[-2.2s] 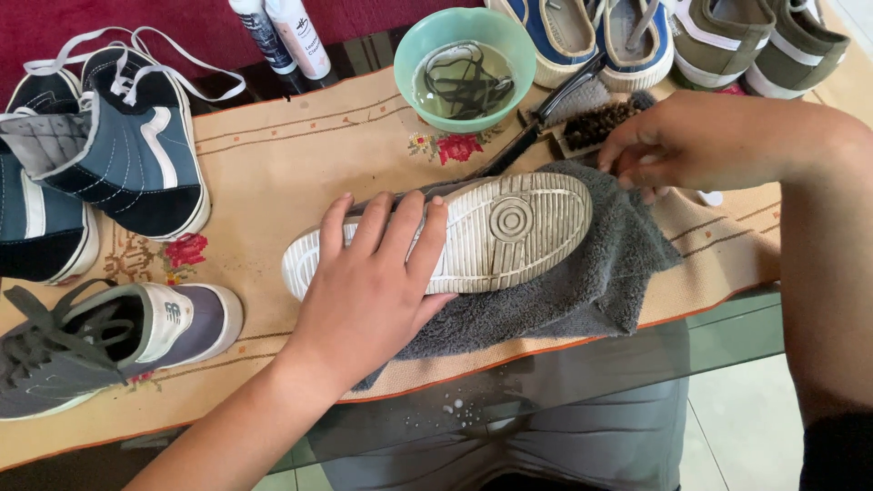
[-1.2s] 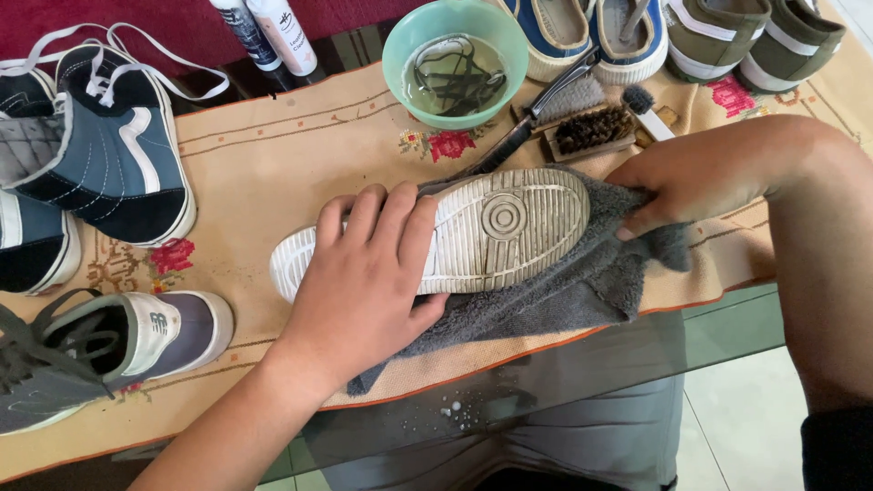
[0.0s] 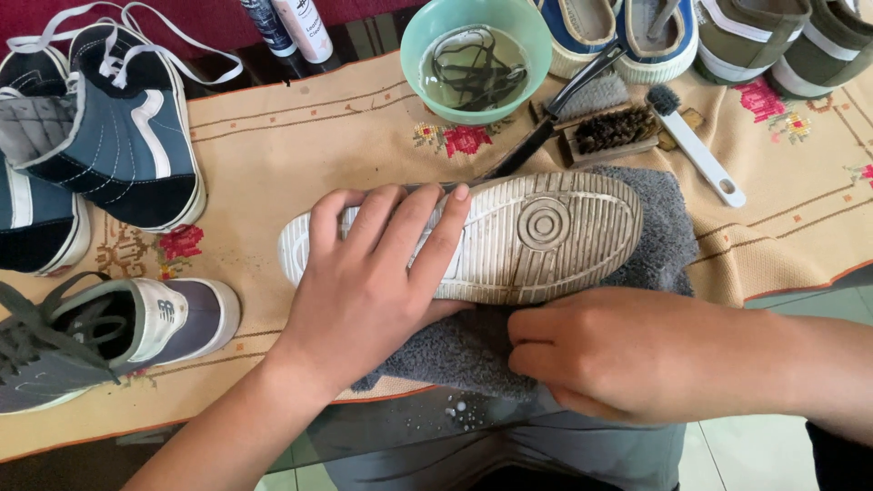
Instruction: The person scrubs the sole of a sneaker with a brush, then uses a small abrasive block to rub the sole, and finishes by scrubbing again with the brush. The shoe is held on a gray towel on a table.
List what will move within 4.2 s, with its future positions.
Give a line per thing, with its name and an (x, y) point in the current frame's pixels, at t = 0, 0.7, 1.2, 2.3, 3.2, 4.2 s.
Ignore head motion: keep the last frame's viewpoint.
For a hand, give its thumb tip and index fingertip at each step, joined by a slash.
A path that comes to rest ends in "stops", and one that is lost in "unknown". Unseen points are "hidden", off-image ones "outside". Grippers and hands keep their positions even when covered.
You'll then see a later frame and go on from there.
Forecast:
sneaker with white ribbed sole: (461, 241) (447, 247) (450, 246) (449, 247) (448, 249) (442, 251)
wooden block brush with dark bristles: (611, 134) (611, 134) (611, 134) (466, 54) (481, 43) (522, 220)
left hand: (455, 299)/(459, 195) (448, 311)/(456, 200) (457, 305)/(455, 199) (476, 309)/(452, 199) (475, 309)/(453, 198) (461, 321)/(449, 208)
right hand: (540, 390)/(557, 378) (612, 245)/(586, 234) (643, 163)/(622, 86) (467, 70)/(444, 21) (480, 57)/(462, 5) (490, 270)/(478, 226)

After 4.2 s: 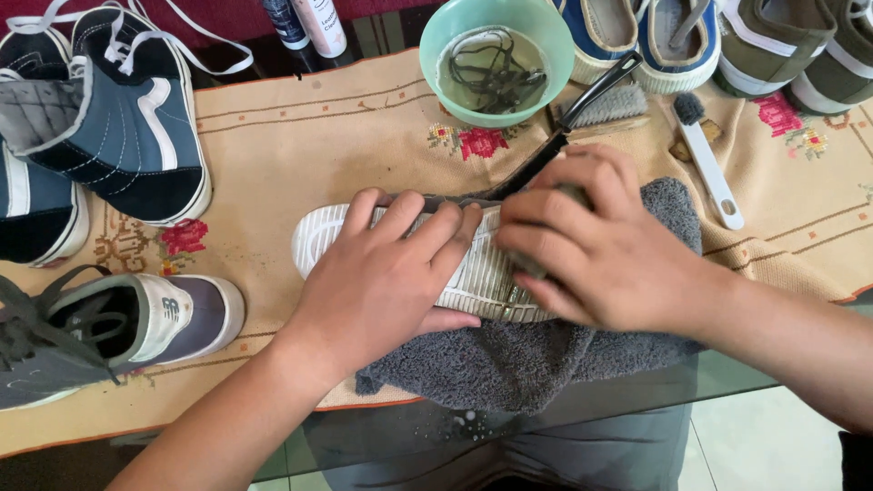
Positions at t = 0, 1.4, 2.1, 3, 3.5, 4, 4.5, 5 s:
wooden block brush with dark bristles: (548, 229) (542, 275) (521, 323) (554, 227) (548, 235) (528, 296) (537, 259) (550, 229)
left hand: (473, 328)/(467, 212) (472, 329)/(470, 209) (468, 320)/(468, 203) (476, 332)/(456, 206) (477, 331)/(455, 211) (470, 309)/(454, 204) (475, 328)/(454, 210) (483, 328)/(452, 212)
right hand: (510, 278)/(499, 233) (496, 343)/(481, 307) (504, 407)/(475, 382) (512, 267)/(499, 249) (514, 280)/(503, 267) (495, 377)/(474, 361) (501, 322)/(485, 292) (519, 248)/(514, 224)

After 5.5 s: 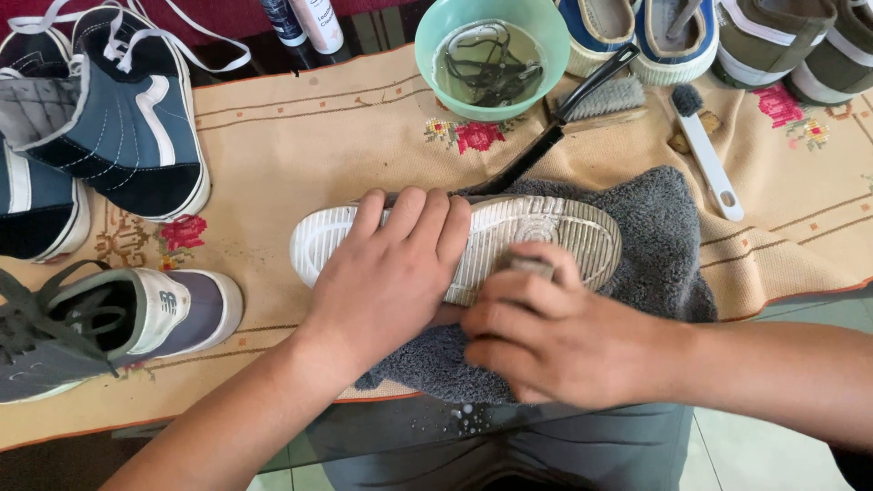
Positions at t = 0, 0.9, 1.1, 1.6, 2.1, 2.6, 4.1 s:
wooden block brush with dark bristles: (528, 292) (540, 230) (519, 298) (542, 227) (540, 253) (526, 269) (525, 261)
left hand: (469, 282)/(450, 207) (482, 325)/(451, 207) (446, 245)/(451, 212) (481, 325)/(450, 211) (479, 324)/(448, 217) stops
right hand: (489, 369)/(470, 350) (506, 256)/(499, 237) (489, 369)/(471, 354) (505, 254)/(499, 238) (499, 319)/(487, 296) (500, 365)/(481, 338) (486, 335)/(466, 313)

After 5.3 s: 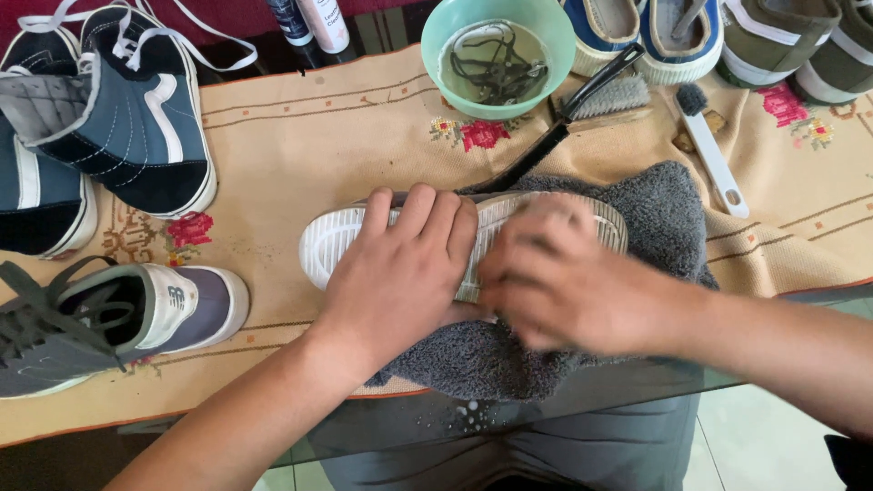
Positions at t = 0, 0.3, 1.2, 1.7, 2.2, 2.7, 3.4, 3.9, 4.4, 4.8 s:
wooden block brush with dark bristles: (537, 254) (542, 262) (524, 283) (528, 273) (544, 221) (540, 56) (507, 60) (535, 263) (546, 233) (539, 227)
left hand: (471, 282)/(455, 216) (479, 312)/(453, 217) (456, 240)/(457, 213) (460, 249)/(457, 218) (487, 322)/(452, 223) (489, 323)/(455, 210) (487, 323)/(456, 205) (473, 280)/(457, 205) (485, 315)/(458, 210) (488, 318)/(457, 214)
right hand: (503, 321)/(487, 294) (500, 349)/(487, 311) (488, 353)/(475, 340) (489, 357)/(474, 327) (494, 257)/(494, 233) (527, 75)/(511, 23) (495, 82)/(475, 37) (513, 349)/(475, 315) (512, 295)/(491, 269) (511, 277)/(492, 262)

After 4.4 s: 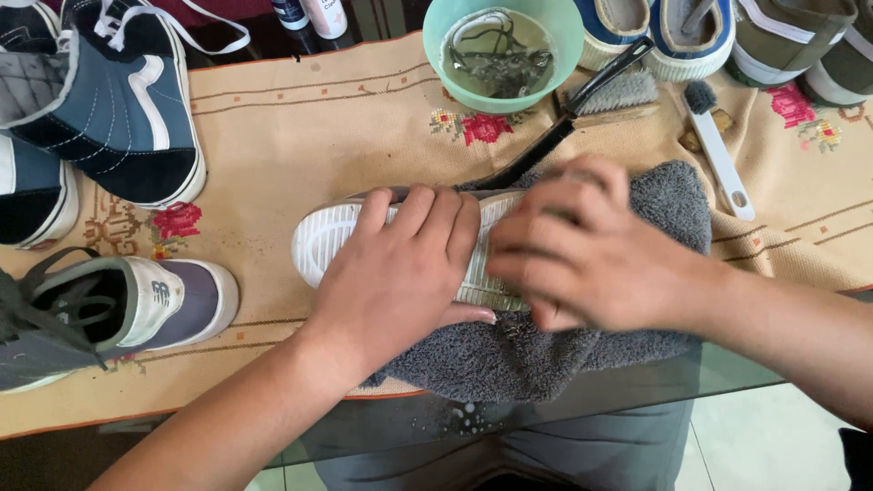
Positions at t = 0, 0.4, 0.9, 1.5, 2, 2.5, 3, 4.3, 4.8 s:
wooden block brush with dark bristles: (551, 232) (544, 225) (533, 282) (527, 280) (534, 242) (541, 235) (532, 287) (572, 203) (542, 271)
left hand: (483, 314)/(459, 206) (487, 317)/(458, 210) (475, 287)/(461, 204) (465, 267)/(459, 210) (480, 297)/(460, 217) (486, 312)/(459, 218) (474, 297)/(460, 214) (488, 321)/(452, 219) (469, 276)/(459, 213)
right hand: (514, 296)/(493, 268) (513, 276)/(494, 260) (493, 350)/(474, 315) (489, 338)/(473, 315) (491, 296)/(484, 265) (502, 286)/(492, 265) (490, 344)/(478, 323) (536, 243)/(525, 219) (504, 343)/(493, 317)

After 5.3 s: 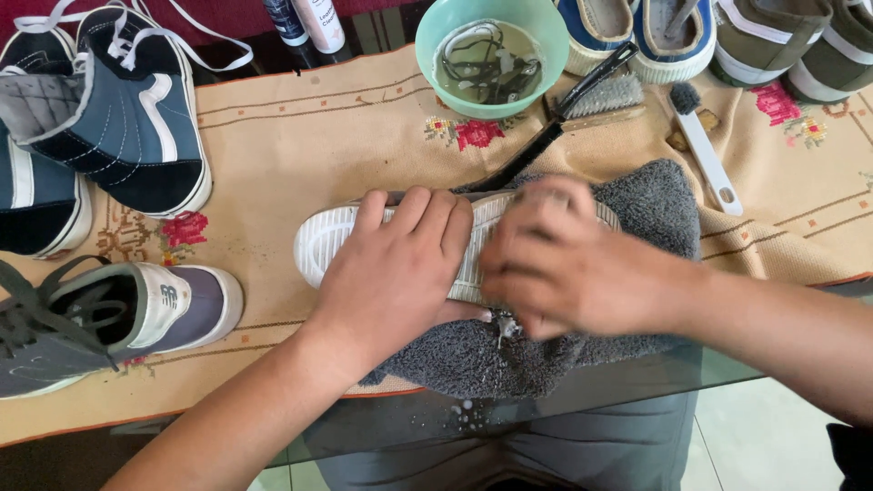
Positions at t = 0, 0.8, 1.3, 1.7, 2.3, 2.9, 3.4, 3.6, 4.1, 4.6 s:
wooden block brush with dark bristles: (539, 244) (527, 241) (531, 232) (530, 256) (536, 216) (523, 280) (527, 258) (542, 235) (517, 293) (523, 237)
left hand: (479, 313)/(452, 218) (474, 296)/(452, 223) (481, 303)/(452, 221) (463, 271)/(453, 217) (487, 318)/(451, 219) (474, 295)/(458, 198) (475, 301)/(456, 200) (482, 317)/(455, 206) (467, 300)/(457, 203) (473, 296)/(455, 212)
right hand: (500, 301)/(489, 281) (485, 291)/(477, 272) (482, 288)/(474, 273) (484, 318)/(478, 298) (493, 253)/(487, 234) (483, 340)/(474, 324) (488, 310)/(482, 296) (497, 280)/(492, 264) (477, 337)/(480, 334) (484, 284)/(480, 264)

